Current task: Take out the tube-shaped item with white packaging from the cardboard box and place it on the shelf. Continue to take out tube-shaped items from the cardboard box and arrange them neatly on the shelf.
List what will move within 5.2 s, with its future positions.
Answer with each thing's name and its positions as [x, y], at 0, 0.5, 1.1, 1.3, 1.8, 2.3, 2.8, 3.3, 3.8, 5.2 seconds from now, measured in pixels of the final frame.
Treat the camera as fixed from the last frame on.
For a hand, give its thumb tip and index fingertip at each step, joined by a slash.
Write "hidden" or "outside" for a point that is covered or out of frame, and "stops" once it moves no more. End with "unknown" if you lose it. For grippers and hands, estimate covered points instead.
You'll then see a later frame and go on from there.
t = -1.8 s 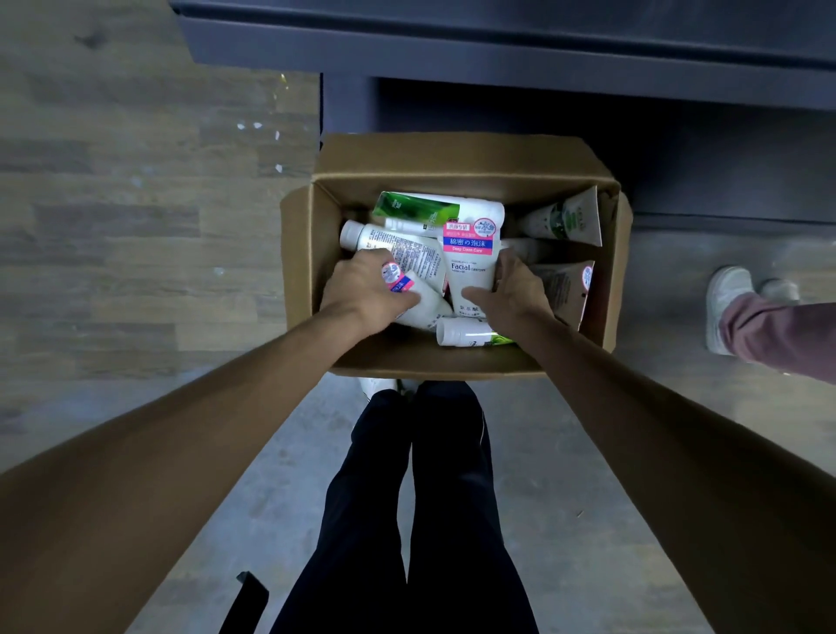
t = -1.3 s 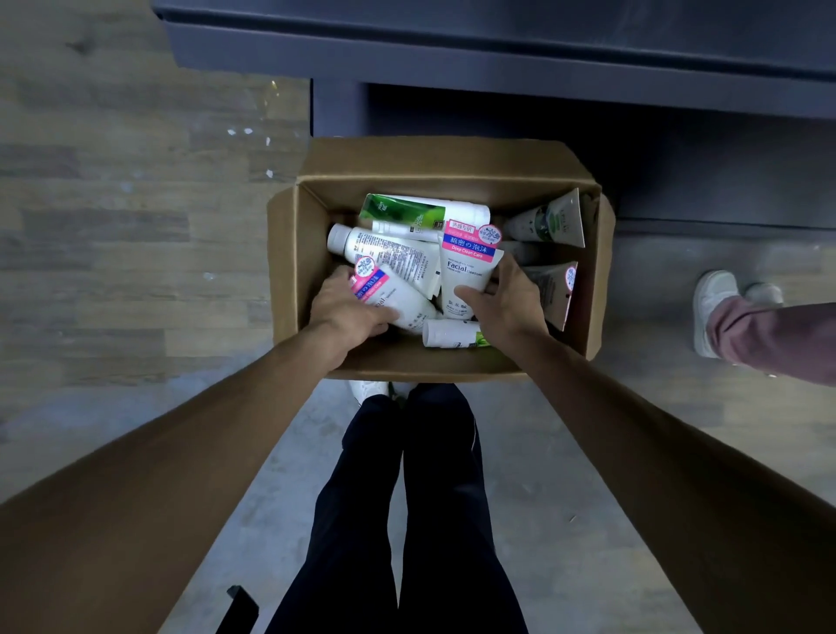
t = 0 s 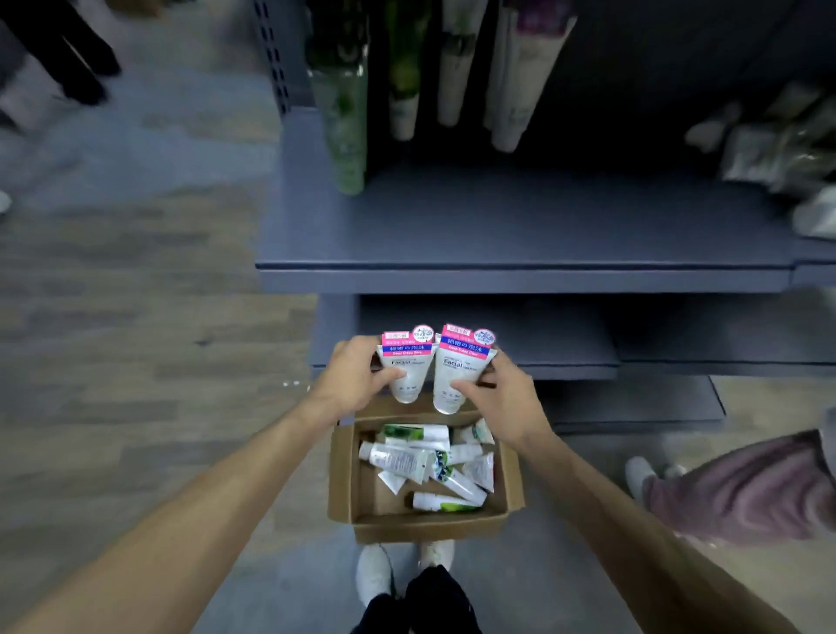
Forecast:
white facial cleanser tube with pink and blue label: [408, 365] [417, 251] [416, 161] [413, 176] [457, 186] [490, 168] [500, 157] [505, 151] [512, 144] [524, 134]
white facial cleanser tube with pink and blue label: [460, 369] [497, 251] [536, 167] [534, 172] [550, 153] [542, 89] [545, 72] [541, 66] [545, 56] [545, 56]
left hand: [401, 375]/[401, 361] [414, 261]/[414, 242] [418, 158]/[415, 141] [417, 172]/[412, 158] [467, 186]/[467, 166] [501, 157]/[495, 137] [511, 147]/[504, 126] [519, 138]/[509, 120] [530, 128]/[520, 111] [540, 121]/[530, 105]
right hand: [457, 389]/[465, 365] [493, 275]/[502, 238] [530, 185]/[542, 149] [529, 190]/[538, 156] [547, 166]/[555, 139] [536, 115]/[547, 95] [534, 107]/[539, 85] [536, 103]/[540, 86] [554, 153]/[567, 123] [561, 199]/[568, 162]

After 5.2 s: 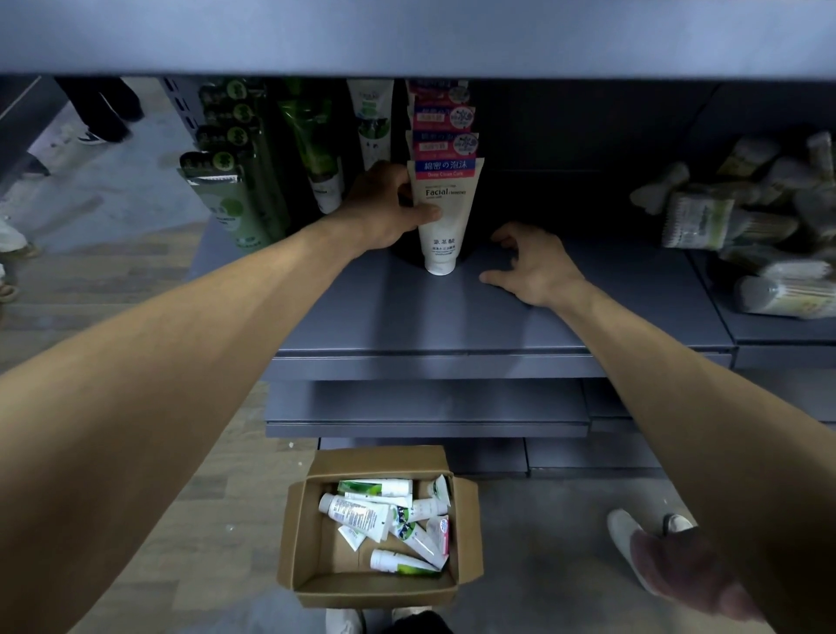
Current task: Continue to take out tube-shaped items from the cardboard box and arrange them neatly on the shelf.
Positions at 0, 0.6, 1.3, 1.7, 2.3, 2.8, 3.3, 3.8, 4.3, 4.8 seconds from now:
white facial cleanser tube with pink and blue label: [444, 209] [449, 183] stops
white facial cleanser tube with pink and blue label: [357, 515] [357, 515] [357, 515] [357, 515] [357, 515] [360, 513] [364, 515] [370, 514] [353, 482] [344, 391]
white facial cleanser tube with pink and blue label: [438, 535] [438, 535] [438, 535] [438, 535] [438, 535] [428, 527] [415, 518] [406, 523] [405, 490] [407, 423]
left hand: [438, 210]/[433, 192] [420, 274]/[404, 248] [374, 409]/[375, 374] [331, 523]/[336, 489] [339, 565]/[347, 541] [343, 543]/[366, 511] [357, 535]/[365, 509] [356, 513]/[362, 499] [353, 500]/[355, 478] [347, 417]/[353, 382]
right hand: [479, 277]/[491, 237] [481, 277]/[495, 236] [443, 378]/[463, 338] [402, 539]/[422, 498] [441, 552]/[433, 530] [431, 529]/[427, 515] [413, 525]/[418, 504] [416, 524]/[415, 507] [403, 498]/[415, 482] [407, 431]/[429, 415]

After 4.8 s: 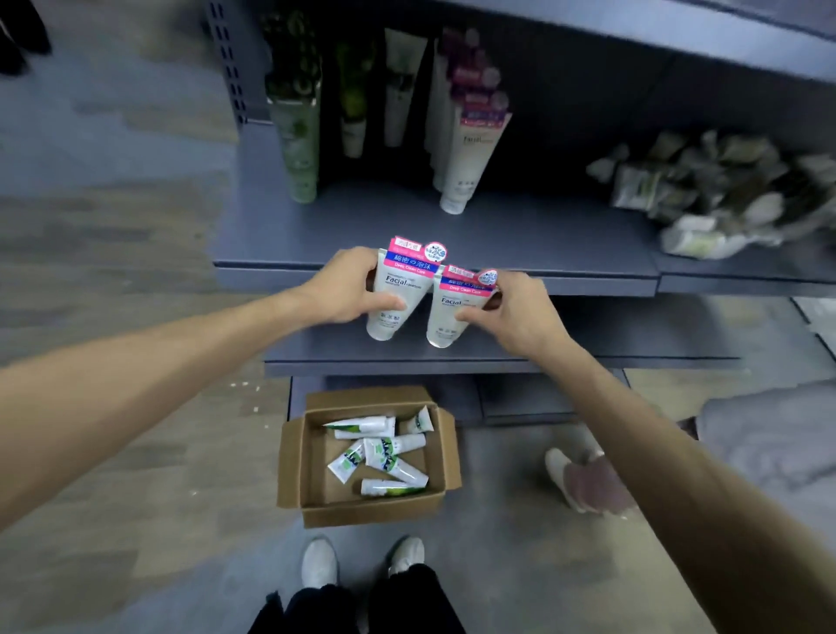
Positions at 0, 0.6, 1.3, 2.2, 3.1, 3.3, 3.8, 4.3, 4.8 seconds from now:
white facial cleanser tube with pink and blue label: [401, 288] [419, 159] [430, 202] [478, 204] [490, 209] [489, 209] [491, 205] [480, 210] [487, 207]
white facial cleanser tube with pink and blue label: [457, 306] [490, 188] [500, 191] [495, 152] [497, 148] [492, 146] [492, 146] [492, 146] [484, 149]
left hand: [406, 307]/[406, 282] [420, 181]/[425, 150] [432, 219]/[431, 197] [482, 217]/[476, 195] [496, 219]/[488, 196] [496, 219]/[485, 196] [496, 218]/[487, 189] [451, 218]/[445, 190] [468, 210]/[454, 188]
right hand: [456, 314]/[470, 303] [487, 202]/[502, 180] [498, 199]/[502, 184] [490, 175]/[490, 164] [501, 196]/[499, 175] [512, 222]/[508, 195] [514, 252]/[508, 228] [497, 246]/[500, 224] [492, 236]/[494, 211]

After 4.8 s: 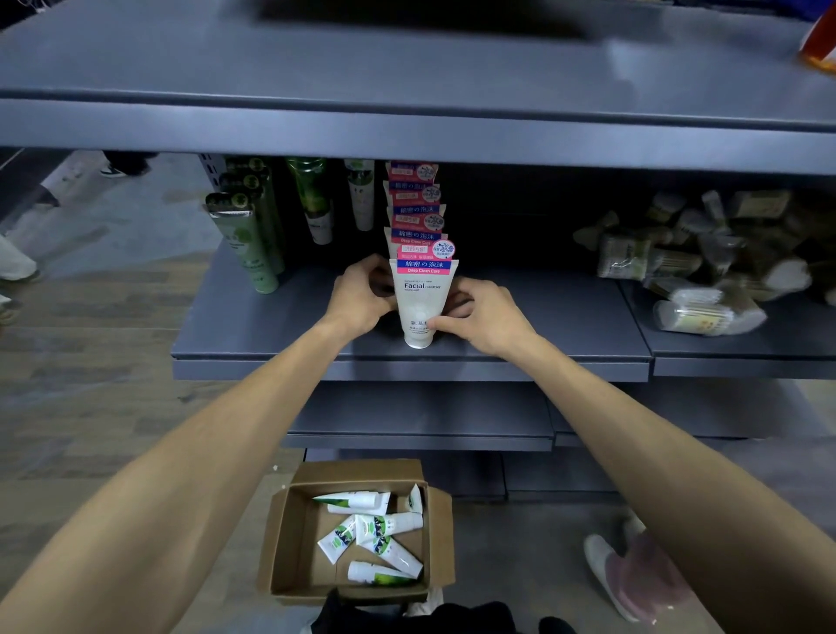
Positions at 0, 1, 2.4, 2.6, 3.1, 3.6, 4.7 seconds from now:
white tube with green cow picture: [338, 537] [338, 537] [338, 537] [343, 532] [345, 536] [352, 528] [342, 510]
white tube with green cow picture: [387, 526] [387, 526] [387, 526] [387, 526] [379, 527] [380, 539] [380, 504]
left hand: [410, 296]/[398, 274] [357, 341]/[356, 313] [337, 577]/[339, 557] [341, 553]/[340, 543] [340, 555]/[329, 532] [356, 545]/[348, 534] [345, 517]/[344, 504]
right hand: [427, 325]/[434, 298] [414, 345]/[439, 334] [396, 558]/[403, 544] [392, 559]/[400, 543] [399, 531]/[392, 517] [395, 538]/[389, 525] [373, 521]/[381, 507]

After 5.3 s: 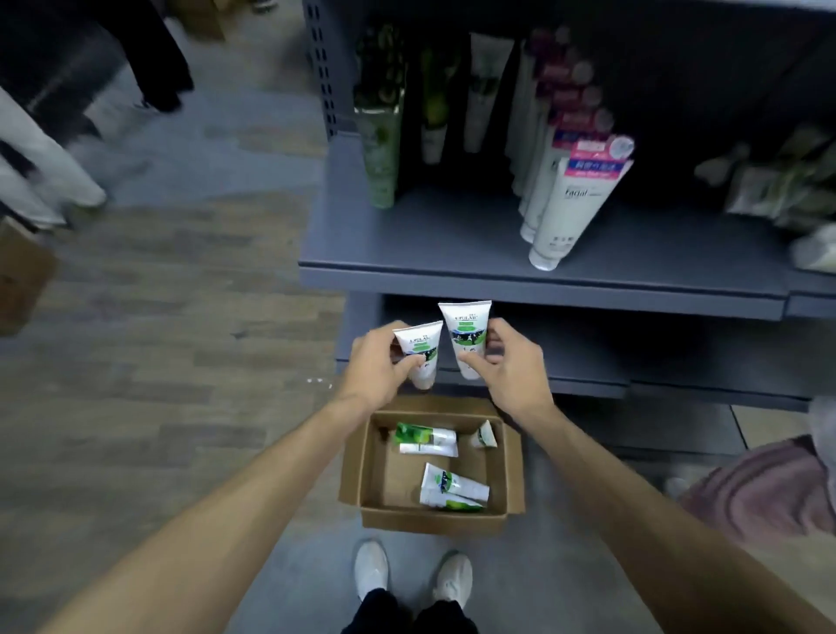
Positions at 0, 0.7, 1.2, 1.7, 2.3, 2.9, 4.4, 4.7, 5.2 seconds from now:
white tube with green cow picture: [421, 353] [396, 223] [422, 210] [429, 191] [439, 175] [440, 175] [444, 165] [456, 159] [493, 134]
white tube with green cow picture: [468, 335] [481, 195] [490, 206] [491, 176] [490, 154] [487, 101] [511, 48] stops
left hand: [420, 360]/[417, 345] [396, 229]/[392, 213] [419, 215]/[418, 194] [427, 208]/[429, 180] [446, 221]/[432, 205] [441, 222]/[431, 206] [444, 213]/[433, 197] [456, 206]/[443, 192] [487, 178]/[473, 164]
right hand: [459, 355]/[472, 338] [471, 226]/[495, 207] [474, 240]/[494, 226] [469, 222]/[490, 206] [476, 201]/[498, 193] [489, 149]/[509, 130] [477, 229]/[489, 209] [487, 235]/[493, 215] [491, 247]/[498, 225]

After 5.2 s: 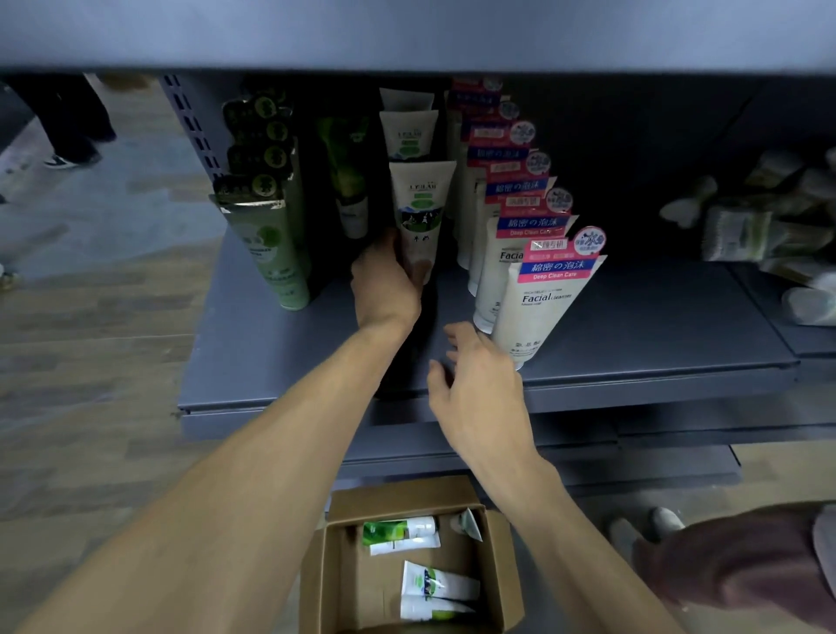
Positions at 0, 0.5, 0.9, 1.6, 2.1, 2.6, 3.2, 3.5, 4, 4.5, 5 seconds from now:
white tube with green cow picture: [421, 213] [414, 189] [414, 186] [416, 189] hidden hidden hidden hidden hidden hidden hidden
glossy green and white tube: [398, 529] [398, 529] [398, 529] [398, 529] [398, 529] [398, 529] [391, 541] [395, 538] [427, 550] [431, 544] [434, 539]
left hand: [423, 258]/[404, 241] [416, 234]/[392, 203] [416, 231]/[389, 200] [383, 338]/[380, 282] [369, 557]/[385, 508] [365, 611]/[377, 573] [360, 622]/[365, 592] [371, 619]/[375, 591] [412, 623]/[415, 595] [433, 609]/[443, 582] [423, 594]/[431, 586]
right hand: [437, 359]/[443, 326] [431, 376]/[445, 339] [427, 384]/[442, 345] [430, 381]/[442, 345] [434, 546]/[437, 506] [437, 593]/[441, 553] [413, 548]/[407, 527] [410, 546]/[412, 529] [439, 568]/[441, 547] [441, 565]/[445, 550] [442, 560]/[446, 544]

